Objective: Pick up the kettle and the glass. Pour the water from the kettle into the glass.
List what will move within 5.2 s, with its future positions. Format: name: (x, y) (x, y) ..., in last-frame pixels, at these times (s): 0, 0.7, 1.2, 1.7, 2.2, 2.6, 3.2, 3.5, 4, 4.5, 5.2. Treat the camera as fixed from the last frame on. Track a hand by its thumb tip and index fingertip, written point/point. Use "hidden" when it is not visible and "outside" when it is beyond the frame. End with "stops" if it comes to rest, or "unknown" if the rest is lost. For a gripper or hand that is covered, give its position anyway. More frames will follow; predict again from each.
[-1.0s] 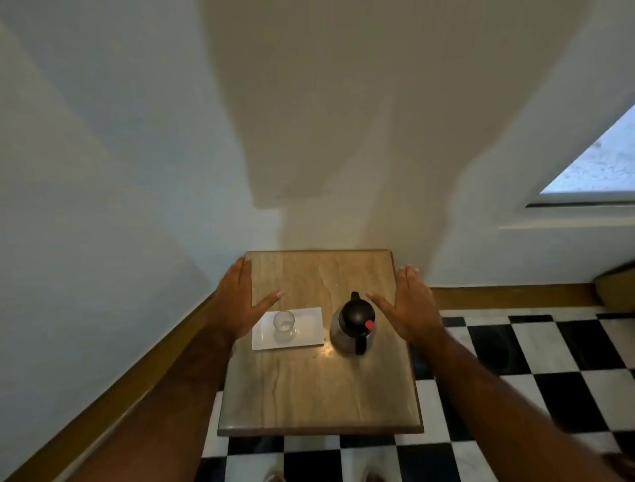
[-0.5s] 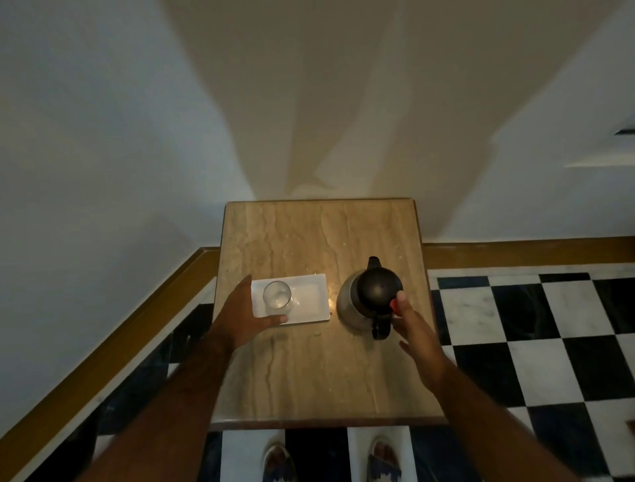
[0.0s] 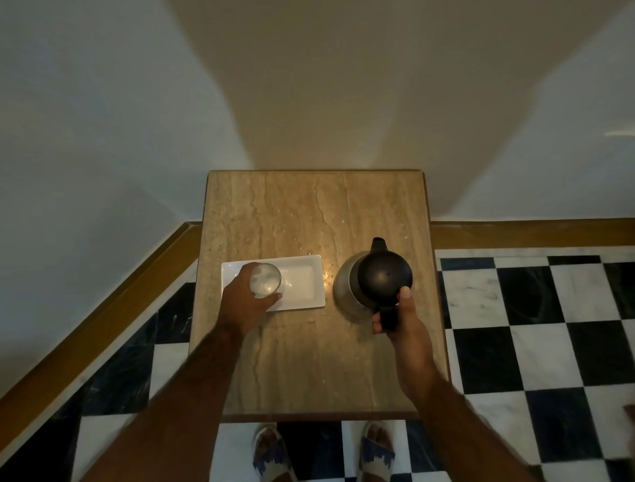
steel kettle with black lid: (373, 284) (390, 283) (446, 253) hidden hidden hidden hidden hidden hidden hidden hidden
clear drinking glass: (265, 281) (251, 277) (224, 252) hidden hidden hidden hidden hidden hidden hidden hidden
left hand: (285, 293)/(265, 269) (274, 284)/(252, 258) (263, 278)/(224, 214) unknown
right hand: (403, 294)/(375, 297) (436, 266)/(418, 271) (606, 133)/(518, 205) unknown

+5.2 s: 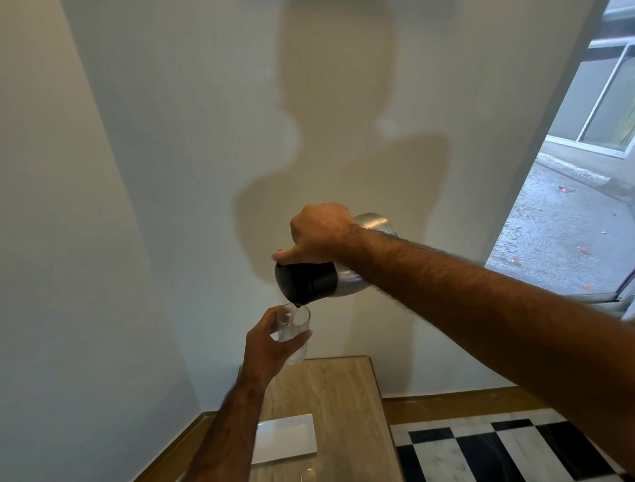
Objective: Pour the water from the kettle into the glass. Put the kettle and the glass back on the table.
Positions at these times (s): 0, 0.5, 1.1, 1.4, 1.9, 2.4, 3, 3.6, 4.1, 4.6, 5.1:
steel kettle with black lid: (333, 262) (334, 262) (334, 267) (336, 266) (340, 285) (352, 302) (352, 320) (348, 362) (343, 389) (339, 397) (341, 406)
clear drinking glass: (293, 332) (292, 334) (294, 338) (296, 340) (295, 335) (298, 335) (292, 340) (287, 384) (281, 416) (280, 426) (281, 427)
left hand: (307, 329)/(293, 312) (307, 331)/(291, 314) (310, 334)/(292, 317) (313, 337)/(294, 319) (310, 327)/(293, 308) (313, 333)/(293, 310) (307, 345)/(286, 323) (303, 388)/(281, 373) (294, 420)/(278, 406) (291, 430)/(279, 417) (293, 433)/(281, 419)
right hand: (272, 253)/(312, 247) (269, 255)/(310, 247) (270, 258)/(312, 251) (272, 257)/(313, 250) (283, 259)/(323, 258) (310, 242)/(332, 266) (378, 293)/(370, 313) (370, 356)/(363, 368) (364, 389)/(357, 400) (359, 401)/(352, 408) (362, 414)/(353, 417)

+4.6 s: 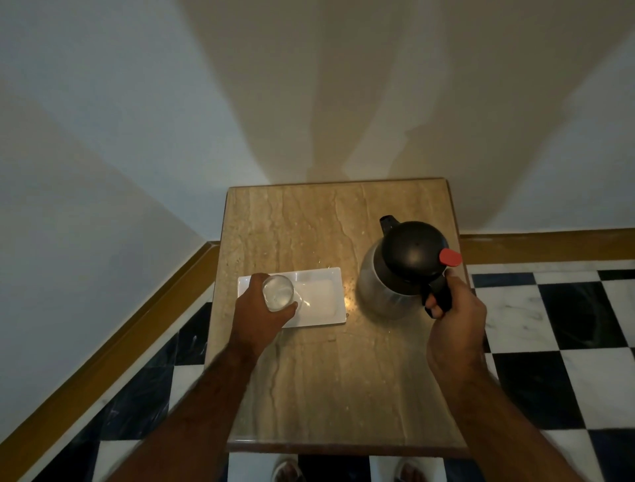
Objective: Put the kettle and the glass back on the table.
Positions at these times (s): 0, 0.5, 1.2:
steel kettle with black lid: (403, 269) (402, 281) (408, 288)
left hand: (301, 301)/(279, 278) (304, 303)/(284, 280) (310, 294)/(267, 259)
right hand: (449, 274)/(428, 285) (443, 291)/(426, 300) (490, 266)/(479, 256)

